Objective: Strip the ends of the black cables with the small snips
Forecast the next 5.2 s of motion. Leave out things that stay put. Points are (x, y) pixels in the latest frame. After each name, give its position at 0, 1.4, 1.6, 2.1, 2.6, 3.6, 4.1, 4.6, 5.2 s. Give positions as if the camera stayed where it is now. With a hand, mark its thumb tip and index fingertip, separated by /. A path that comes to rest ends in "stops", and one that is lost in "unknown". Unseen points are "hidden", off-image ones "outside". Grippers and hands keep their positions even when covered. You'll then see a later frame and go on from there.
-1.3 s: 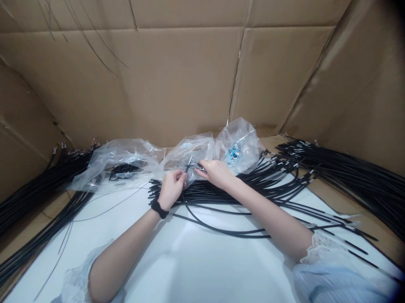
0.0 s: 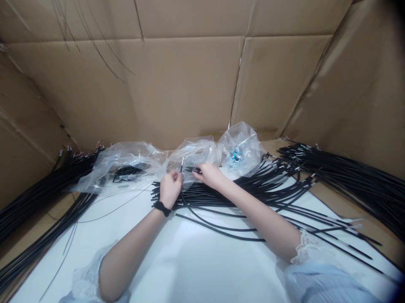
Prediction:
small black snips: (195, 170) (196, 169) (196, 169) (198, 165) (197, 169) (190, 164) (200, 159) (196, 168) (195, 159)
left hand: (183, 174)/(183, 179) (186, 175)/(183, 182) (186, 176)/(184, 182) (186, 176)/(184, 181) (184, 178)/(182, 182) (183, 179)/(184, 179) (187, 176)/(191, 180) (189, 177)/(192, 180) (187, 176)/(186, 181)
right hand: (194, 172)/(198, 172) (193, 172)/(200, 175) (193, 171)/(199, 174) (195, 168)/(200, 171) (195, 172)/(201, 172) (191, 169)/(194, 169) (197, 162)/(205, 165) (193, 171)/(200, 171) (191, 163)/(200, 167)

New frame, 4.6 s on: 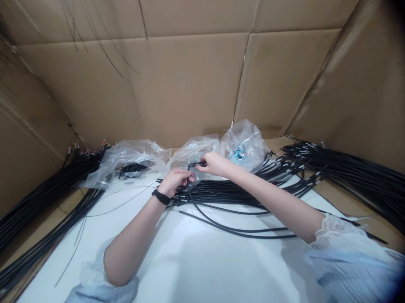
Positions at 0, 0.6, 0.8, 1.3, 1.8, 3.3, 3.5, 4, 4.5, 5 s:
small black snips: (200, 164) (199, 156) (203, 162) (203, 164) (203, 164) (203, 160) (203, 161) (207, 155) (209, 150) (211, 148)
left hand: (194, 173)/(196, 177) (191, 172)/(190, 177) (188, 169)/(189, 172) (186, 170)/(187, 171) (191, 171)/(192, 174) (187, 170)/(186, 171) (187, 169)/(185, 171) (193, 173)/(192, 174) (198, 169)/(197, 171) (202, 170)/(204, 174)
right hand: (198, 167)/(204, 168) (195, 160)/(204, 163) (201, 164)/(207, 166) (199, 168)/(203, 168) (199, 167)/(203, 167) (196, 160)/(203, 168) (196, 160)/(202, 168) (196, 161)/(197, 161) (200, 158)/(200, 158) (205, 160)/(199, 158)

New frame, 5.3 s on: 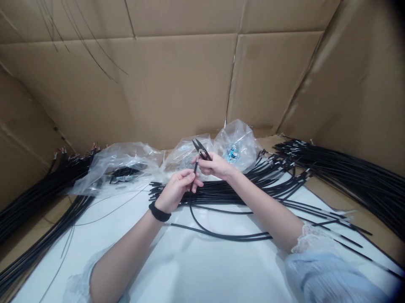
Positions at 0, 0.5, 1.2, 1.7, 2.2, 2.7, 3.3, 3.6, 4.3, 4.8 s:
small black snips: (202, 151) (206, 149) (198, 159) (194, 163) (193, 164) (200, 157) (199, 159) (192, 165) (197, 158) (192, 165)
left hand: (196, 174)/(199, 178) (193, 171)/(188, 175) (196, 175)/(196, 182) (190, 176)/(186, 182) (188, 177)/(185, 180) (197, 176)/(196, 186) (189, 176)/(186, 180) (189, 177)/(186, 183) (191, 175)/(189, 182) (188, 180)/(188, 179)
right hand: (197, 164)/(193, 164) (195, 157)/(194, 157) (194, 165)/(197, 168) (189, 168)/(193, 168) (191, 167)/(194, 171) (196, 164)/(201, 167) (192, 164)/(195, 168) (194, 171)/(192, 169) (192, 165)/(196, 167) (192, 170)/(195, 173)

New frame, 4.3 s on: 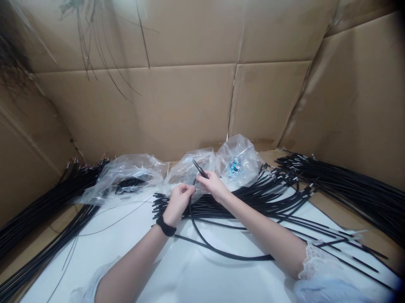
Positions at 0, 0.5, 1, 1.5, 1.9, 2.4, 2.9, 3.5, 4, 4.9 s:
small black snips: (201, 171) (196, 178) (200, 176) (198, 181) (198, 183) (196, 186) (199, 180) (197, 183) (201, 177) (212, 165)
black cable: (237, 258) (236, 259) (234, 255) (234, 260) (233, 259) (231, 260) (229, 257) (228, 260) (228, 258) (236, 262)
left hand: (195, 188)/(193, 195) (192, 193)/(192, 191) (181, 186)/(185, 189) (186, 189)/(187, 191) (187, 191)/(187, 194) (186, 193)/(186, 196) (184, 191)/(184, 194) (186, 190)/(186, 195) (186, 189)/(184, 193) (198, 192)/(198, 196)
right hand: (197, 177)/(200, 180) (197, 183)/(199, 185) (198, 179)/(204, 180) (196, 185)/(200, 184) (194, 185)/(197, 188) (194, 187)/(195, 190) (196, 182)/(200, 187) (195, 186)/(199, 188) (196, 181)/(200, 183) (199, 174)/(200, 176)

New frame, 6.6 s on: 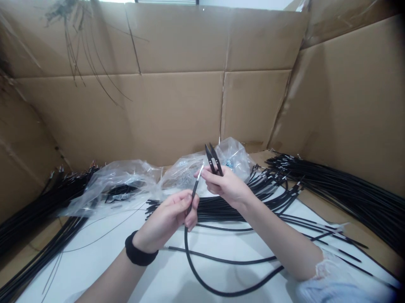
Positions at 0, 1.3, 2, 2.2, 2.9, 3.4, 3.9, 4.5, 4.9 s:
small black snips: (215, 162) (200, 172) (199, 186) (192, 199) (233, 165) (229, 153) (199, 191) (190, 190) (211, 161)
black cable: (229, 294) (234, 273) outside (277, 299) (243, 279) (239, 278) (236, 287) (237, 286) (242, 277)
blue foil scrap: hidden (194, 181) (189, 199) (182, 207) hidden hidden hidden hidden hidden
left hand: (193, 196)/(197, 208) (197, 196)/(200, 208) (210, 215)/(211, 232) (233, 244)/(229, 275) (197, 196)/(198, 207) (197, 199)/(192, 212) (197, 201)/(192, 212) (194, 196)/(195, 204) (194, 193)/(200, 198)
right hand: (200, 172)/(194, 178) (192, 185)/(194, 190) (194, 204)/(196, 205) (190, 204)/(193, 206) (234, 170)/(236, 170) (221, 156)/(223, 167) (195, 196)/(193, 195) (195, 195)/(193, 190) (206, 165)/(210, 172)

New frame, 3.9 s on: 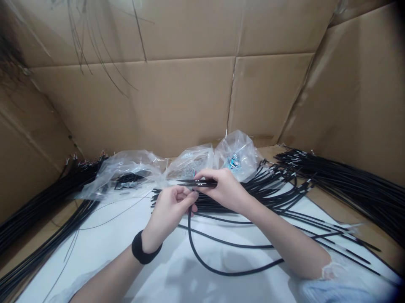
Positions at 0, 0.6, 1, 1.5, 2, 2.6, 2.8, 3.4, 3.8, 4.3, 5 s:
small black snips: (201, 183) (193, 182) (215, 153) (245, 163) (249, 166) (247, 168) (246, 168) (243, 170) (243, 171) (243, 170) (262, 152)
black cable: (233, 274) (234, 273) (239, 266) (274, 247) (274, 249) (273, 248) (272, 248) (270, 248) (271, 249) (271, 249) (277, 252)
left hand: (199, 192)/(194, 202) (197, 187)/(197, 195) (197, 184)/(202, 189) (221, 166)/(226, 169) (229, 170)/(226, 169) (232, 171)/(230, 170) (233, 169)/(230, 169) (230, 174)/(229, 175) (230, 174)/(231, 175) (232, 174)/(232, 173) (233, 170)/(234, 175)
right hand: (197, 187)/(195, 186) (198, 186)/(195, 182) (209, 157)/(214, 165) (242, 167)/(245, 170) (244, 165)/(250, 172) (242, 168)/(250, 176) (242, 168)/(248, 174) (238, 171)/(245, 180) (238, 170)/(247, 179) (238, 170)/(249, 180) (261, 150)/(259, 163)

